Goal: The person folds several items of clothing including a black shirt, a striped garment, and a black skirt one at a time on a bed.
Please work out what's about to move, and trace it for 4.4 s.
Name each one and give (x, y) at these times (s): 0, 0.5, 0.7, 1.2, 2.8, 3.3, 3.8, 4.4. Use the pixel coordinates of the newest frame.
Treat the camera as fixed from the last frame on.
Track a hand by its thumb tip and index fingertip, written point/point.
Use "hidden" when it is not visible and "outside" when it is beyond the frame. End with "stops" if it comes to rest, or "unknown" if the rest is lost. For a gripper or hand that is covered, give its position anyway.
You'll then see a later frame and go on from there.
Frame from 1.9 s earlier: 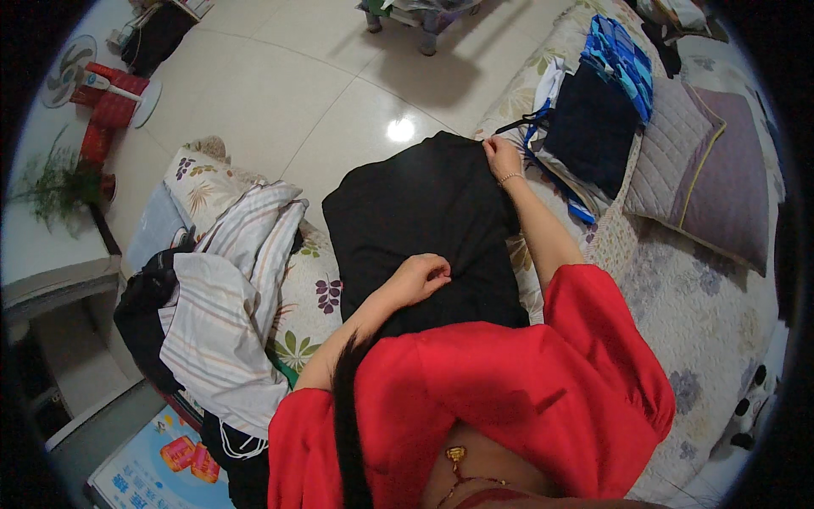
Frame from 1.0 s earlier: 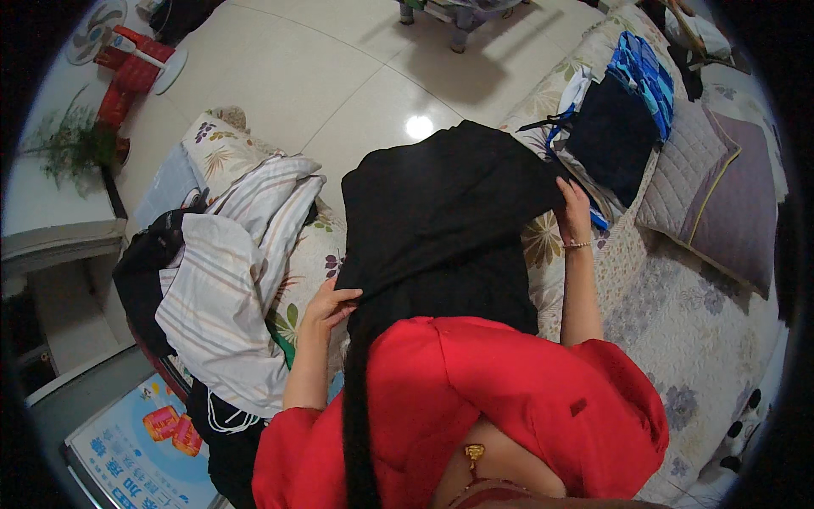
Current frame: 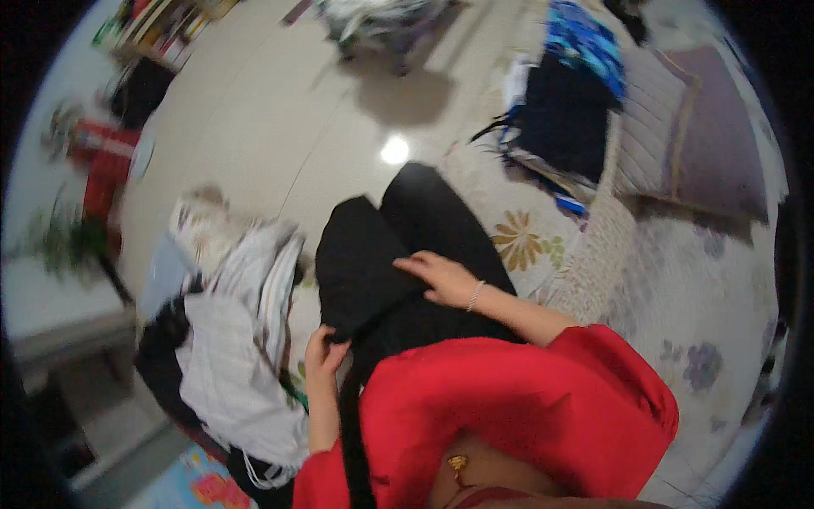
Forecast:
black garment: (365, 267) (434, 169) (548, 80) (571, 120) (561, 112) stops
white striped garment: (242, 344) (242, 344) (242, 344) (242, 344) (242, 344) (242, 344) (234, 386) (297, 318)
left hand: (338, 341)/(337, 328) (321, 190)/(339, 153) (455, 56)/(465, 52) (503, 126)/(501, 121) (427, 258)/(419, 227) (414, 262)/(401, 235) (270, 398)/(247, 397) (348, 328)/(350, 316)
right hand: (424, 289)/(402, 266) (552, 166)/(530, 139) (640, 90)/(626, 63) (622, 174)/(616, 162) unknown

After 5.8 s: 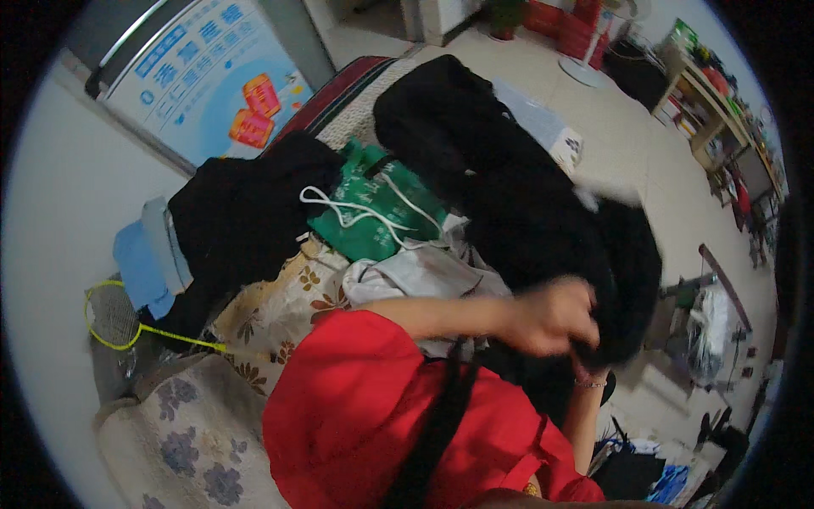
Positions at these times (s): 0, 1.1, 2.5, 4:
black shirt: (566, 242) (565, 415) (737, 374) (546, 391)
left hand: (557, 338)/(578, 338) (567, 382)/(584, 370) (773, 246)/(773, 232) (545, 306)/(529, 303)
right hand: (614, 319)/(593, 297) (546, 480)/(548, 472) unknown

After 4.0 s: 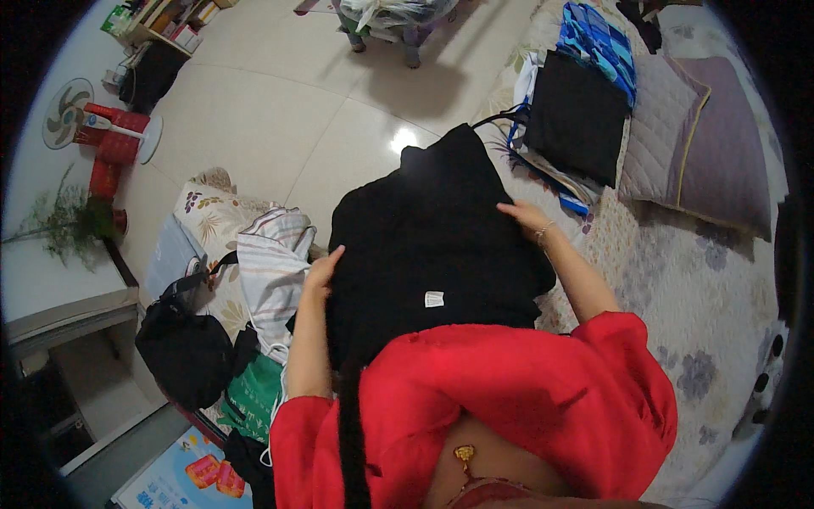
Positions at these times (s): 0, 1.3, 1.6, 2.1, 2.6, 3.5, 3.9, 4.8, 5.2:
black shirt: (435, 235) (421, 225) (431, 239) (427, 239) (419, 236) (393, 209) (419, 231) (335, 273) (342, 280)
left hand: (338, 246)/(340, 256) (307, 280)/(318, 287) (323, 325)/(326, 333) (348, 319)/(347, 323) (330, 252)/(318, 244) (282, 227)/(279, 227) (382, 279)/(373, 258) (422, 335)/(432, 325) (365, 344)/(344, 324)
right hand: (497, 206)/(499, 208) (539, 211)/(538, 215) (568, 235)/(564, 237) (535, 246)/(529, 249) (501, 184)/(502, 173) (486, 117)/(493, 111) (501, 214)/(508, 221) (365, 327)/(360, 316) (427, 298)/(409, 285)

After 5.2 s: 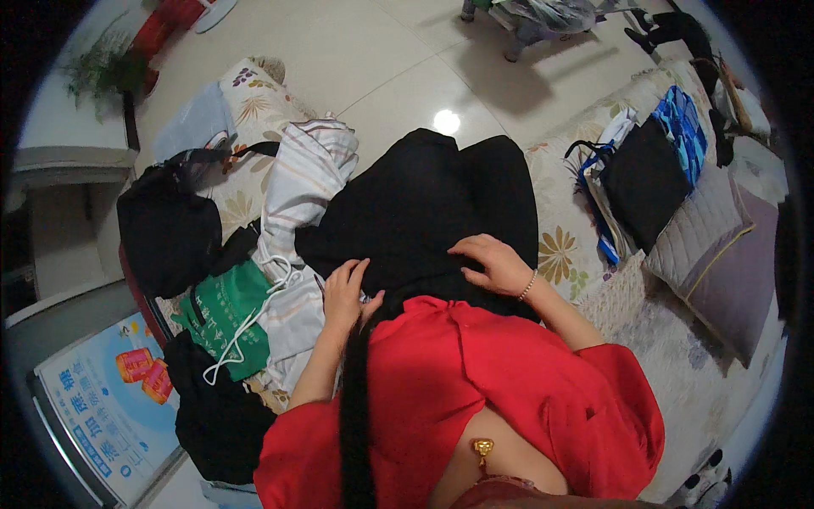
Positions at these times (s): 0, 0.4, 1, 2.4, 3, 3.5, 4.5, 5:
black shirt: (388, 216) (400, 205) (407, 206) (490, 214) (482, 215) (568, 224) (638, 172) (638, 172)
left hand: (377, 291)/(367, 262) (355, 259)/(359, 243) (378, 282)/(375, 259) (412, 269)/(431, 254) (409, 256)/(398, 252) (494, 214)/(503, 189) (602, 166)/(603, 158) (620, 210)/(644, 173)
right hand: (466, 271)/(454, 251) (471, 264)/(465, 250) (465, 261)/(466, 237) (559, 291)/(554, 281) (518, 232)/(536, 217) (629, 231)/(619, 208) (662, 245)/(666, 243) (646, 163)/(659, 154)

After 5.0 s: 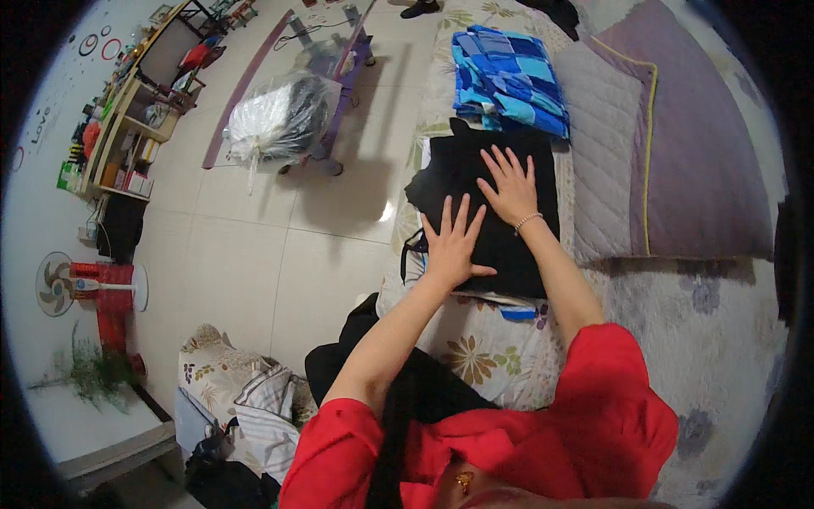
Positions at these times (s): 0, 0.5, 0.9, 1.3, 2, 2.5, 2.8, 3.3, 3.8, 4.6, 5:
black skirt or shorts: hidden hidden hidden hidden outside outside outside outside (261, 438) (278, 439) (290, 429)
left hand: (494, 268)/(484, 205) (501, 183)/(490, 155) (461, 180)/(451, 157) (480, 239)/(474, 208) (331, 375)/(319, 364) outside outside outside (289, 451)/(283, 434) (349, 451)/(332, 438) (358, 439)/(348, 425)
right hand: (485, 179)/(488, 151) (518, 166)/(525, 146) (537, 167)/(543, 150) (508, 235)/(523, 207) (519, 184)/(527, 167) (425, 200)/(422, 179) (386, 221)/(377, 203) (374, 222)/(364, 206) (338, 359)/(339, 353) (352, 442)/(320, 423) (384, 443)/(349, 439)

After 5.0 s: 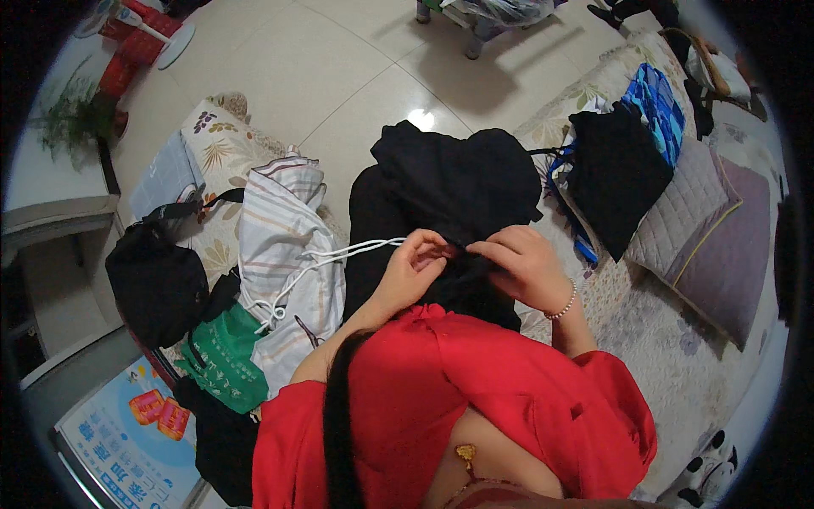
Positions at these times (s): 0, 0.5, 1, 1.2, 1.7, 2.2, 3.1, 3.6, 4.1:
black skirt or shorts: (458, 191) (466, 201) (462, 33) outside (465, 55) (446, 56) (463, 126) (496, 77) (460, 204)
left hand: (448, 264)/(447, 242) (404, 207)/(414, 186) outside outside outside outside outside outside (506, 321)/(506, 308)
right hand: (496, 276)/(478, 248) (510, 237)/(483, 229) (589, 5)/outside outside (530, 83)/(514, 68) (561, 120)/(525, 73) (462, 85)/(393, 50) unknown

